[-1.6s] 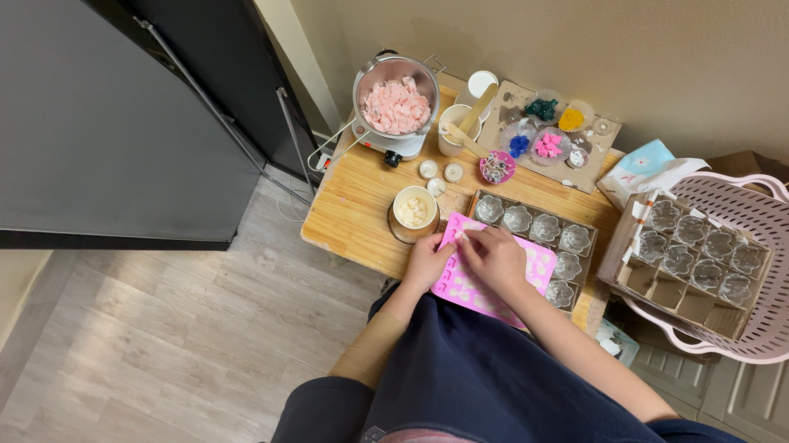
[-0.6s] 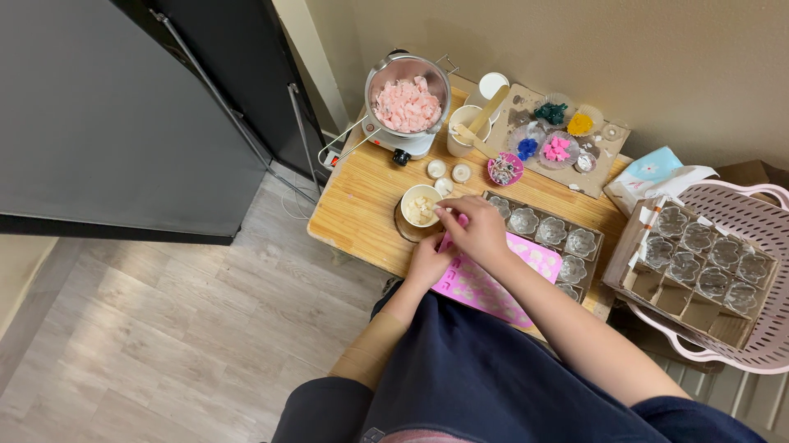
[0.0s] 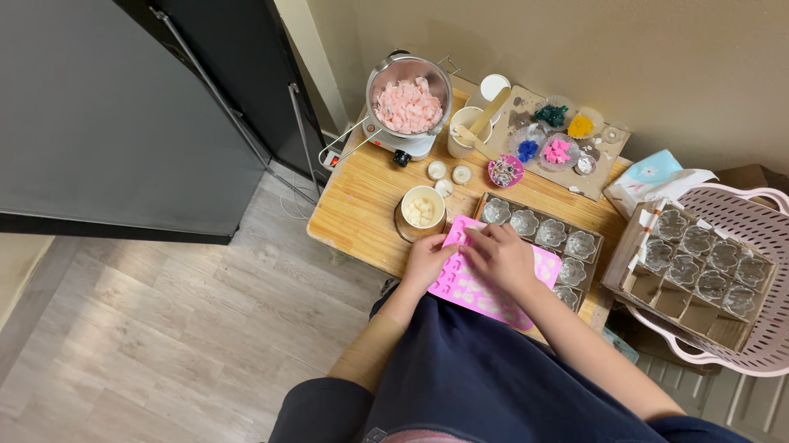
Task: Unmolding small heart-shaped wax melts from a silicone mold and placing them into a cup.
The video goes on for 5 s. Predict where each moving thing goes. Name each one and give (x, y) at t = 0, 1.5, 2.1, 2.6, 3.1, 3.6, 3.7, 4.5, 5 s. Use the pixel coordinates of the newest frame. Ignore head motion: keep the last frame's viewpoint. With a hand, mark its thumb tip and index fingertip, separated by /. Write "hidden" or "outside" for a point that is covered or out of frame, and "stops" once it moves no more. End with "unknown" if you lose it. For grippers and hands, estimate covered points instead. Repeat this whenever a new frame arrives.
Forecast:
white wax heart: hidden hidden hidden (472, 229) (472, 229) (473, 231) (473, 230) (423, 208) (425, 212)
left hand: (457, 246)/(460, 241) (472, 239)/(471, 232) (470, 241)/(469, 234) (468, 240)/(468, 232) (467, 240)/(467, 233) (467, 240)/(467, 233) (466, 240)/(467, 233) (450, 236)/(457, 237) (450, 256)/(454, 258)
right hand: (464, 250)/(466, 232) (501, 215)/(503, 213) (484, 231)/(488, 225) (479, 233)/(478, 224) (478, 237)/(477, 223) (478, 234)/(480, 223) (478, 233)/(482, 223) (427, 214)/(428, 208) (428, 221)/(433, 209)

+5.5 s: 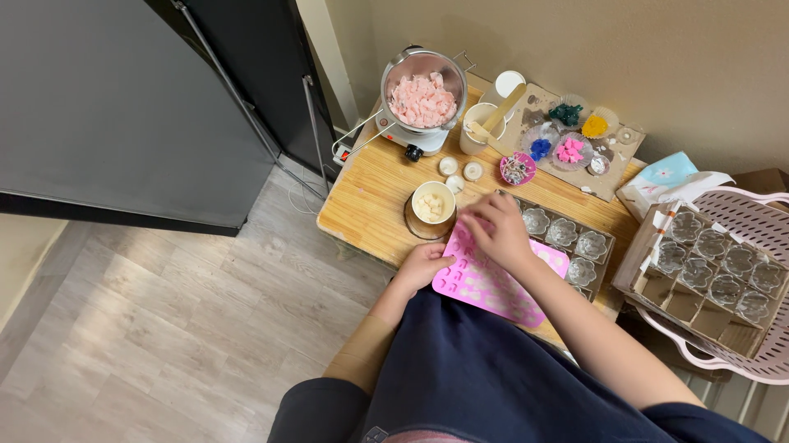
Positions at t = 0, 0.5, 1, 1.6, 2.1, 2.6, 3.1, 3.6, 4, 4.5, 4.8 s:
white wax heart: hidden hidden hidden (467, 268) (466, 267) (471, 250) (466, 257) (461, 265) (438, 211) hidden hidden
left hand: (455, 258)/(461, 253) (455, 259)/(461, 252) (457, 262)/(465, 254) (459, 273)/(465, 262) (457, 273)/(464, 263) (456, 271)/(462, 262) (456, 269)/(462, 261) (453, 269)/(461, 261) (459, 261)/(462, 262) (457, 249)/(460, 248) (465, 241)/(471, 237)
right hand: (463, 222)/(467, 216) (473, 266)/(470, 252) (473, 255)/(475, 248) (470, 279)/(469, 263) (470, 274)/(469, 264) (475, 253)/(478, 247) (467, 277)/(464, 265) (465, 271)/(464, 262) (442, 217)/(443, 211) (440, 218)/(438, 212) (467, 214)/(464, 205)

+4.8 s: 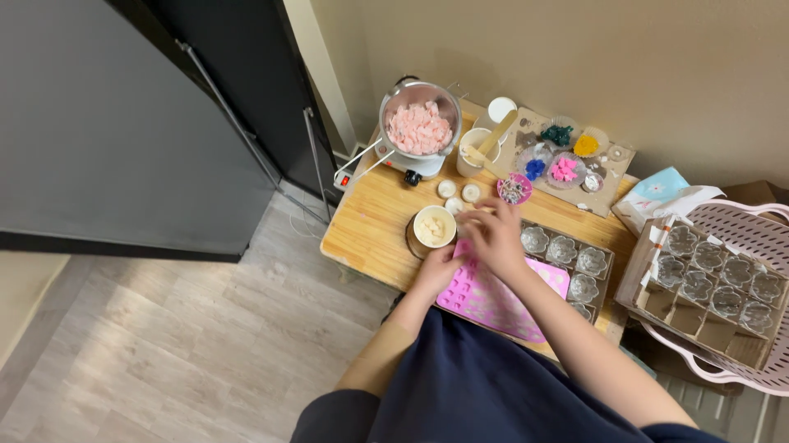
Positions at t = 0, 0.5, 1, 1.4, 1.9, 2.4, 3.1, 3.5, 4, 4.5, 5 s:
white wax heart: hidden hidden (475, 246) (475, 246) (475, 246) (475, 244) (472, 226) hidden hidden hidden hidden
right hand: (468, 228)/(464, 220) (490, 249)/(490, 242) (485, 242)/(490, 240) (486, 244)/(491, 242) (485, 243)/(490, 241) (472, 256)/(480, 236) (466, 236)/(475, 221) (467, 228)/(474, 214) (487, 264)/(499, 246) (481, 261)/(500, 248) (479, 261)/(496, 252)

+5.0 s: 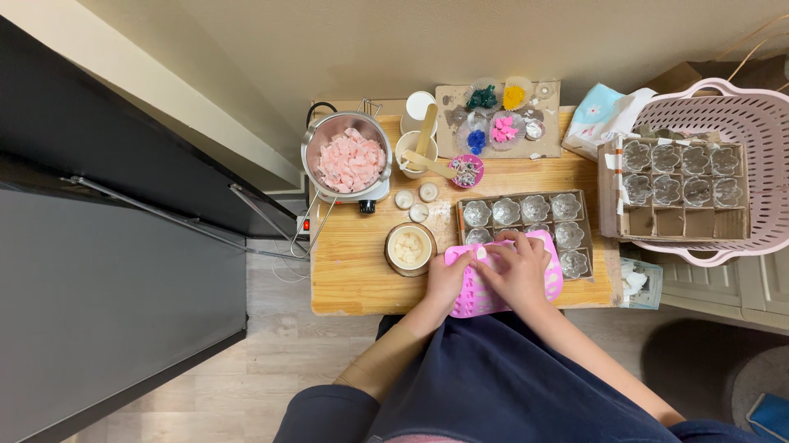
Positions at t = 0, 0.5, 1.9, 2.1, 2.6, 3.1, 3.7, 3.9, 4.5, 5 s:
white wax heart: hidden hidden (479, 258) (479, 258) (479, 258) (479, 258) (474, 258) (473, 257) (470, 241) (418, 244)
left hand: (470, 254)/(475, 255) (466, 252)/(473, 253) (472, 270)/(474, 264) (470, 261)/(474, 260) (471, 261)/(474, 257) (469, 264)/(473, 259) (466, 263)/(470, 258) (465, 262)/(469, 258) (462, 265)/(464, 257) (460, 279)/(464, 267)
right hand: (475, 266)/(487, 249) (476, 261)/(486, 248) (493, 275)/(495, 260) (486, 279)/(489, 260) (483, 275)/(493, 259) (482, 269)/(490, 257) (474, 269)/(472, 251) (473, 267)/(471, 250) (472, 251)/(473, 241) (417, 252)/(427, 245)

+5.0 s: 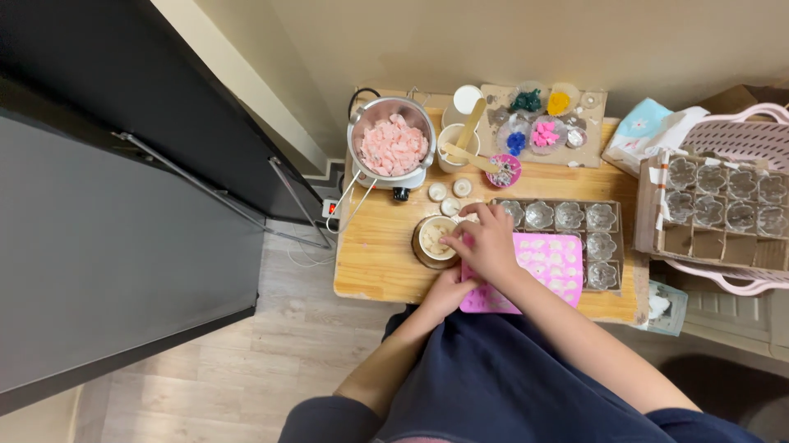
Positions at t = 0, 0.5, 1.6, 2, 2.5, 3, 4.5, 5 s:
white wax heart: hidden hidden (504, 275) (504, 276) (505, 272) (466, 244) hidden hidden
white wax heart: hidden hidden hidden hidden hidden hidden (500, 271) (465, 248)
right hand: (445, 244)/(455, 237) (505, 254)/(503, 242) (508, 289)/(509, 268) (508, 287)/(508, 272) (511, 281)/(512, 267) (472, 255)/(469, 238) (501, 274)/(505, 267) (471, 254)/(472, 247)

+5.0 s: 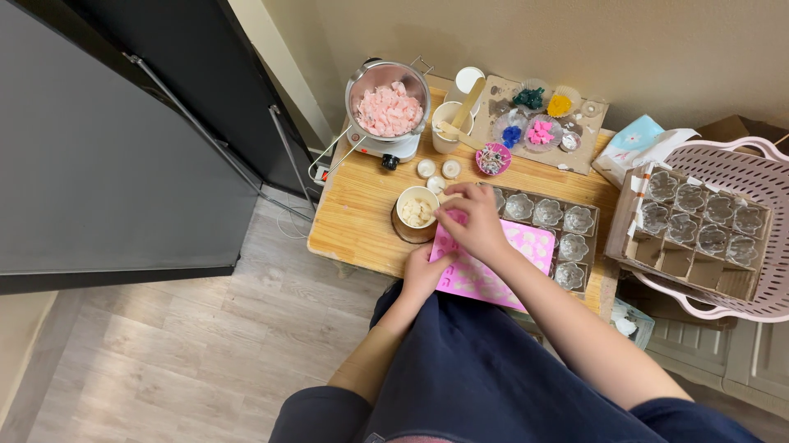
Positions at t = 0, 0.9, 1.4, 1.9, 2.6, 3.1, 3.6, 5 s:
white wax heart: hidden (463, 260) (463, 260) (462, 259) (460, 252) (461, 238) (422, 205) hidden
right hand: (440, 217)/(443, 211) (480, 268)/(477, 251) (468, 273)/(469, 256) (467, 269)/(468, 254) (468, 259)/(465, 247) (463, 245)/(464, 236) (430, 210)/(426, 200) (463, 264)/(465, 250)

